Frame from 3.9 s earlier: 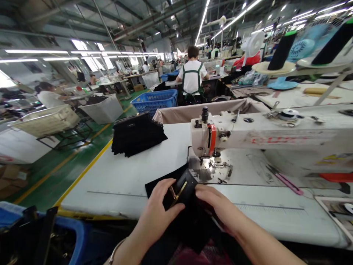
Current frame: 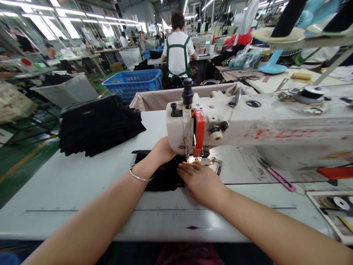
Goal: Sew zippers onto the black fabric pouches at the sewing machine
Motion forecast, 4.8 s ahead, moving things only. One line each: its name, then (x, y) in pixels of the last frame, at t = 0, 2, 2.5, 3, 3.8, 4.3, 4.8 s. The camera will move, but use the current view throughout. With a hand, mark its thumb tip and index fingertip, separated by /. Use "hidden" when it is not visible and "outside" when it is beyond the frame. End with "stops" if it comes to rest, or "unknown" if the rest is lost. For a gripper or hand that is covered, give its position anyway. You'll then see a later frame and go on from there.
left hand: (183, 148)/(184, 145) (182, 172)/(193, 167) (182, 172)/(193, 166) (182, 174)/(192, 167) (182, 173)/(193, 166) (182, 174)/(192, 167) (180, 185)/(190, 176)

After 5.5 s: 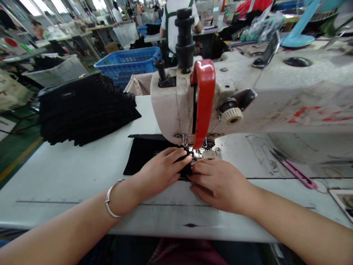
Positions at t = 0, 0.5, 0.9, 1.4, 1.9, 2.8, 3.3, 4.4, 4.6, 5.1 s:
black fabric pouch with gold zipper: (157, 156) (159, 153) (159, 152) (156, 143) (153, 134) (158, 159) (161, 187) (165, 186) (155, 177) (170, 192)
left hand: (182, 170)/(191, 163) (182, 173)/(189, 171) (182, 174)/(190, 173) (182, 161)/(187, 163) (181, 150)/(185, 150) (168, 160)/(180, 153) (173, 168)/(184, 162) (154, 170)/(151, 165) unknown
right hand: (193, 186)/(188, 181) (201, 183)/(194, 186) (202, 180)/(191, 176) (199, 174)/(190, 165) (196, 171)/(189, 160) (193, 174)/(184, 161) (193, 179)/(184, 165) (195, 175)/(188, 169) (189, 170)/(184, 163) (193, 172)/(189, 170)

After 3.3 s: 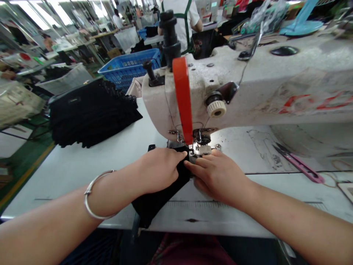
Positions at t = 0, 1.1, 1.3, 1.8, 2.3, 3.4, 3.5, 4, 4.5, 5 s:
black fabric pouch with gold zipper: (163, 184) (167, 184) (156, 175) (171, 189) (170, 189) (165, 177) (168, 180) (170, 178) stops
left hand: (173, 166)/(185, 160) (155, 168)/(152, 164) unknown
right hand: (194, 176)/(185, 163) (196, 172)/(189, 167) (190, 168)/(184, 161) (193, 169)/(190, 167) (195, 174)/(192, 169) (189, 178)/(194, 181) (189, 200)/(196, 204) (198, 230)/(191, 223) (205, 233)/(197, 229) (207, 234)/(197, 228)

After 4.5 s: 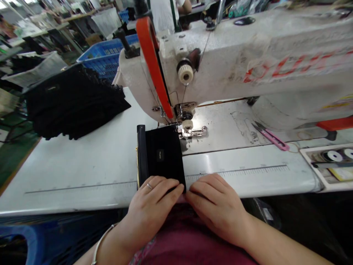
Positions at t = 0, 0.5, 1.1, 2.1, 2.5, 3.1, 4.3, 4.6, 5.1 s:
black fabric pouch with gold zipper: (161, 159) (161, 159) (160, 161) (161, 163) (160, 160) (159, 143) (148, 115) (148, 115) (143, 119)
left hand: (172, 194)/(183, 188) (175, 198)/(184, 193) (164, 161)/(172, 157) (176, 154)/(183, 150) (170, 165)/(182, 154) (171, 175)/(181, 170) (170, 135)/(176, 136) stops
right hand: (192, 199)/(187, 198) (195, 201)/(186, 197) (192, 201)/(182, 193) (191, 198)/(182, 193) (189, 199)/(183, 195) (190, 176)/(180, 173) (184, 147)/(180, 141) (185, 147)/(180, 142) (190, 138)/(190, 140)

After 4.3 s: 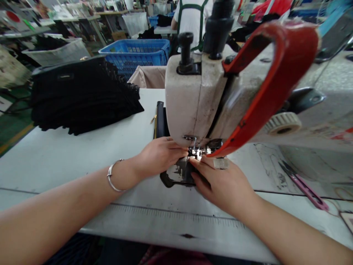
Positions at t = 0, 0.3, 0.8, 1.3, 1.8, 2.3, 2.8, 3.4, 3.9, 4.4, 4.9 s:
black fabric pouch with gold zipper: (163, 127) (162, 126) (157, 131) (158, 190) (157, 184) (157, 173) (158, 160) (154, 142) (157, 142) (155, 145) (155, 139)
left hand: (183, 154)/(188, 155) (181, 150)/(187, 151) (181, 153)/(187, 153) (177, 169)/(188, 162) (176, 165)/(189, 162) (187, 203)/(193, 182) (186, 188)/(193, 177) (185, 168)/(189, 160) (183, 167)/(189, 164) (187, 167)/(191, 167) (188, 158)/(190, 158)
right hand: (197, 173)/(192, 162) (197, 173)/(192, 164) (207, 165)/(205, 166) (197, 177)/(195, 174) (204, 180)/(191, 173) (206, 178)/(194, 176) (204, 178)/(191, 169) (206, 170)/(200, 162) (203, 168)/(204, 171) (199, 171)/(194, 171) (200, 163)/(194, 162)

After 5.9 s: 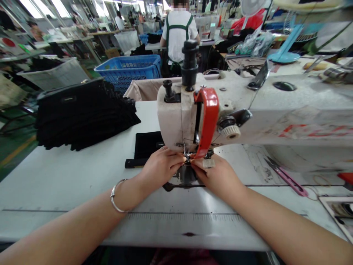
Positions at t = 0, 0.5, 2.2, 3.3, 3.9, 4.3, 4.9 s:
black fabric pouch with gold zipper: (77, 102) (77, 102) (77, 102) (142, 207) (156, 253) outside outside
left hand: (184, 162)/(186, 162) (184, 165)/(185, 158) outside outside outside/(157, 220) outside/(142, 222) (133, 257)/(135, 233)
right hand: (196, 165)/(193, 167) (195, 166)/(189, 163) (167, 202)/(169, 204) (170, 200)/(165, 188) (179, 240)/(183, 222) (183, 264)/outside outside

